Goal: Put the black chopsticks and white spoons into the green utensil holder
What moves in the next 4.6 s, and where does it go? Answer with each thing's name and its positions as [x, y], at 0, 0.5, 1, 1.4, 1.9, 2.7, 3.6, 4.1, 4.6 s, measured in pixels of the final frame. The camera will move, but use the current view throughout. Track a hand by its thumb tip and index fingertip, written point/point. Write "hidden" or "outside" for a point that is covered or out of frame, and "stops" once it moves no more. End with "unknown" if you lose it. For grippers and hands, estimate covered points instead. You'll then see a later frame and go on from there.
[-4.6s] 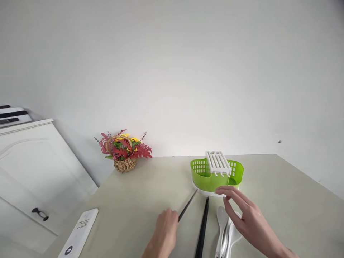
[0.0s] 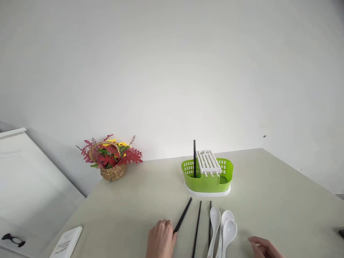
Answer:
pair of black chopsticks: [182, 218] [184, 208] [183, 217] [186, 225] [185, 201] [192, 164] [195, 161] stops
left hand: [171, 233]/[173, 236] [175, 229]/[181, 229] [186, 224]/[186, 229] [188, 236]/[190, 237] [185, 233]/[184, 222] [175, 223]/[178, 228] unknown

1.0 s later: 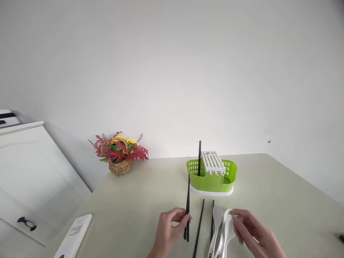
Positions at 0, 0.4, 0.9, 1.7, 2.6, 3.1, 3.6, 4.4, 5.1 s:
pair of black chopsticks: [188, 209] [191, 216] [191, 193] [197, 162] [200, 160] stops
pair of black chopsticks: [205, 228] [205, 228] [205, 228] [205, 228] [205, 228] [205, 216] [205, 220] [204, 230] [212, 203]
left hand: [190, 216]/[190, 221] [193, 227]/[194, 229] [189, 225]/[187, 216] [180, 215]/[182, 220] unknown

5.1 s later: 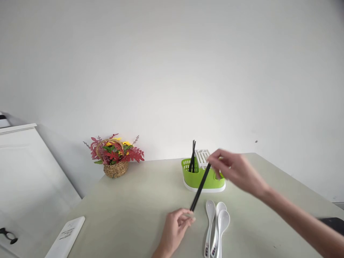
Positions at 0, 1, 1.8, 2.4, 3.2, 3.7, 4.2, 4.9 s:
pair of black chopsticks: [200, 187] [189, 155] stops
white soup spoon: [221, 229] [221, 229] [221, 229] [219, 238] [192, 160] [187, 166] [190, 169] [194, 171]
left hand: [194, 217]/[194, 216] [185, 206]/[185, 215] [188, 211]/[188, 218] [188, 211]/[188, 219] [188, 213]/[187, 222] stops
right hand: [208, 160]/[210, 167] [187, 134]/[188, 136] [230, 220]/[223, 222] [222, 230]/[225, 235] [201, 169]/[197, 163] [191, 177]/[189, 174] [198, 179]/[193, 176] [221, 206]/[217, 199]

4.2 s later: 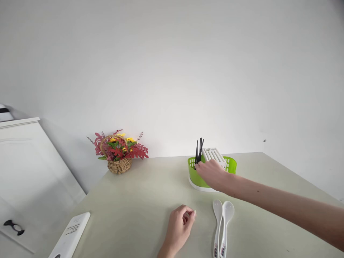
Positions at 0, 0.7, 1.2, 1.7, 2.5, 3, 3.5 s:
white soup spoon: [226, 221] [226, 221] [234, 222] [221, 164] [199, 157] [194, 163] [195, 167]
right hand: [206, 177]/[201, 174] [229, 205]/[224, 198] [234, 198]/[237, 206] [237, 151]/[232, 154] [202, 155]/[200, 158] [193, 169]/[195, 165] [216, 193]/[210, 193]

